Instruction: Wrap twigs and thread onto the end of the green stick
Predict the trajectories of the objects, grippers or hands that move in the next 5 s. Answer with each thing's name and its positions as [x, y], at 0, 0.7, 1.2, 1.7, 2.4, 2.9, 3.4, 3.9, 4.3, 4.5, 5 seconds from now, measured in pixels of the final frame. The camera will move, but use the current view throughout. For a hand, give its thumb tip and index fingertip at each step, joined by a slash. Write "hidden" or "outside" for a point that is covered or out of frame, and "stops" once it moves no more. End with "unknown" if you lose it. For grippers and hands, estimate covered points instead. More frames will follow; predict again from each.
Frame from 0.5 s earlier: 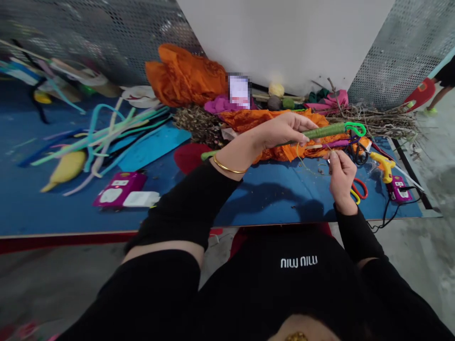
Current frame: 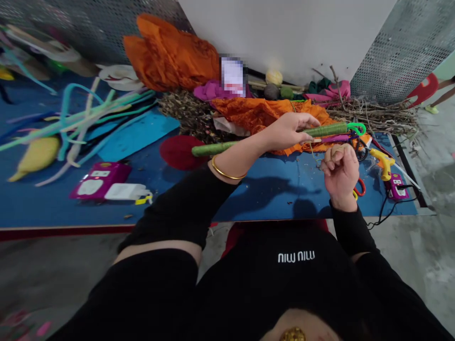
green thread-wrapped stick with loop end: [277, 139] [271, 144] [272, 152] [271, 158] [270, 153] [292, 131] [291, 128] [284, 141] [281, 142] [281, 138] [279, 148]
thin olive-green thread: [316, 153] [319, 161] [314, 135] [312, 133] [350, 137] [341, 133] [343, 135] [331, 144] [322, 151] [333, 146] [334, 145]
left hand: [311, 141]/[320, 131] [311, 144]/[319, 137] [312, 154]/[320, 148] [310, 160]/[320, 147] [308, 155]/[319, 145] [311, 134]/[322, 125] [313, 128]/[322, 119] [317, 139]/[326, 129] [317, 138]/[325, 132] [317, 135]/[325, 127] [319, 146]/[326, 140]
right hand: [345, 145]/[336, 161] [324, 169]/[316, 176] [345, 141]/[335, 152] [320, 136]/[323, 147] [363, 135]/[366, 146] [341, 126]/[335, 128] [357, 140]/[336, 145] [352, 138]/[326, 134] [334, 150]/[322, 161] [347, 164]/[336, 173] [340, 149]/[328, 148]

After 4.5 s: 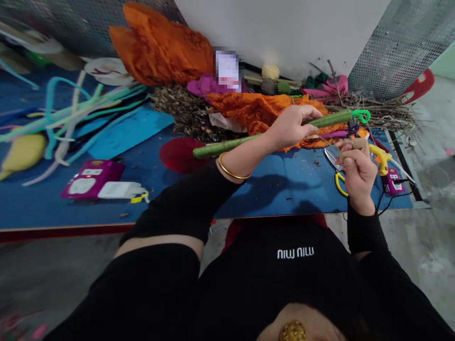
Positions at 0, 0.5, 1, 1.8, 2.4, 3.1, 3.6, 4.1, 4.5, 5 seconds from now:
green thread-wrapped stick with loop end: [279, 134] [276, 145] [276, 152] [283, 143] [289, 130] [277, 140] [284, 135] [285, 138] [288, 142] [281, 147]
thin olive-green thread: [331, 141] [332, 140] [315, 124] [360, 130] [322, 140] [318, 143] [318, 147] [325, 158] [327, 161] [320, 132]
left hand: [314, 131]/[322, 123] [316, 142]/[323, 136] [313, 152]/[322, 136] [313, 145]/[322, 137] [315, 131]/[321, 127] [312, 136]/[317, 135] [315, 132]/[314, 133] [312, 137]/[313, 139] [310, 143]/[314, 143] [311, 148]/[318, 146]
right hand: [345, 159]/[334, 168] [337, 144]/[325, 144] [318, 123]/[322, 132] [351, 130]/[357, 138] [348, 135]/[325, 143] [332, 137]/[321, 154] [331, 165]/[323, 174] [333, 179]/[327, 183] [335, 181]/[331, 179] [372, 166]/[381, 166]

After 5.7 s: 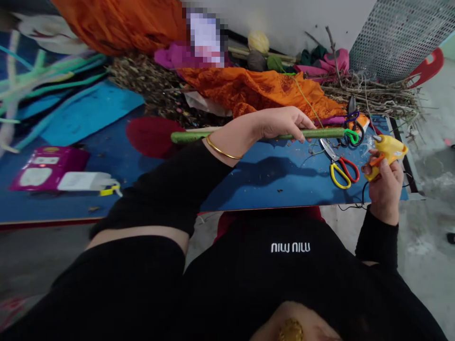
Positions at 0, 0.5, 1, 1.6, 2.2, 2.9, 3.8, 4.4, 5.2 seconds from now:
green thread-wrapped stick with loop end: [269, 135] [266, 138] [262, 139] [262, 139] [262, 138] [263, 137] [264, 138] [259, 145] [258, 144]
yellow hot glue gun: [385, 153] [351, 160] [336, 161] [335, 160] [334, 160] [334, 161] [343, 166] [333, 158] [334, 162]
left hand: [303, 145]/[317, 140] [302, 150]/[318, 143] [303, 150]/[318, 141] [303, 149]/[319, 141] [303, 148]/[318, 139] [304, 148]/[317, 139] [305, 142]/[317, 130] [303, 146]/[320, 133] [304, 146]/[320, 136]
right hand: [377, 159]/[374, 158] [338, 165]/[341, 165] [327, 171]/[334, 162] [326, 167]/[329, 163] [324, 167]/[330, 162] [324, 168]/[331, 162] [332, 172]/[336, 166] [324, 166]/[332, 155] [325, 168]/[332, 159]

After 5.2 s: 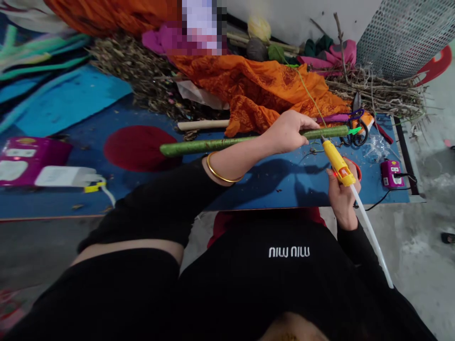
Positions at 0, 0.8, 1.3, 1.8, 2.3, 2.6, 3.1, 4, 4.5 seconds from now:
green thread-wrapped stick with loop end: [257, 141] [257, 138] [271, 124] [272, 122] [273, 125] [273, 123] [272, 124] [259, 137] [254, 142]
yellow hot glue gun: [338, 163] [338, 163] [357, 161] [385, 143] [381, 141] [381, 140] [383, 144] stops
thin olive-green thread: [319, 112] [319, 112] [319, 112] [319, 112] [319, 112] [319, 112] [314, 145] [314, 126] [311, 117]
left hand: [306, 145]/[323, 135] [306, 143]/[321, 132] [304, 129]/[312, 121] [301, 128]/[311, 120] [301, 130]/[314, 123] [305, 128]/[315, 123] [304, 132]/[319, 122] [309, 142]/[320, 134] [311, 150]/[319, 144]
right hand: [327, 169]/[335, 160] [327, 170]/[334, 160] [347, 168]/[348, 170] [377, 147]/[387, 146] [382, 148]/[383, 152] [385, 147]/[391, 148] [331, 136]/[320, 146] [324, 146]/[323, 151] [317, 122]/[324, 137]

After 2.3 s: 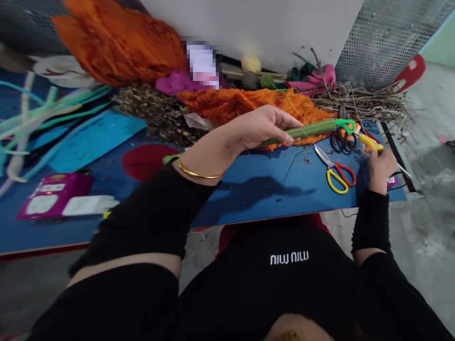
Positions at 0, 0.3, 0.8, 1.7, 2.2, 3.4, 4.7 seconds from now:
green thread-wrapped stick with loop end: [267, 141] [266, 139] [265, 140] [255, 152] [251, 157] [250, 167] [257, 154]
thin olive-green thread: [294, 157] [294, 157] [305, 153] [304, 137] [302, 129] [303, 132] [302, 124]
left hand: [291, 143]/[303, 135] [294, 141]/[303, 135] [294, 144]/[307, 133] [300, 152]/[310, 144] [303, 159]/[310, 153] [298, 167]/[311, 158] [291, 155]/[304, 143]
right hand: [373, 149]/[374, 153] [375, 148]/[381, 149] [318, 144]/[311, 155] [312, 154]/[314, 158] [304, 134]/[313, 146] [306, 148]/[315, 153] [327, 135]/[332, 142]

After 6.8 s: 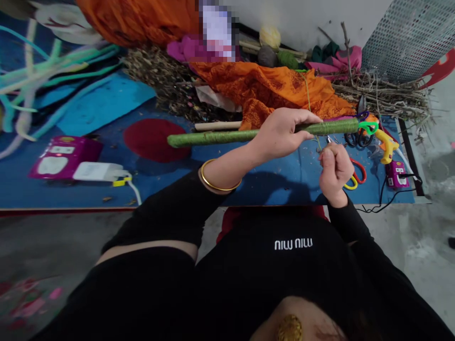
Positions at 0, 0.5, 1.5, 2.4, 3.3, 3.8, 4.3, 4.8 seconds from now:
green thread-wrapped stick with loop end: [273, 134] [268, 136] [264, 140] [263, 147] [264, 156] [264, 154] [264, 150] [260, 147]
thin olive-green thread: [318, 144] [318, 147] [321, 126] [319, 124] [318, 127] [324, 142] [342, 141] [350, 133]
left hand: [310, 136]/[323, 127] [311, 139]/[322, 129] [315, 147]/[322, 140] [313, 154]/[320, 143] [309, 163]/[321, 156] [309, 162]/[319, 154] [310, 158]/[318, 151] [305, 149]/[313, 138]
right hand: [328, 151]/[320, 162] [317, 162]/[311, 172] [336, 134]/[332, 144] [322, 125]/[327, 140] [312, 133]/[323, 146] [336, 149]/[345, 161] [358, 131]/[364, 127] [363, 153]/[364, 153]

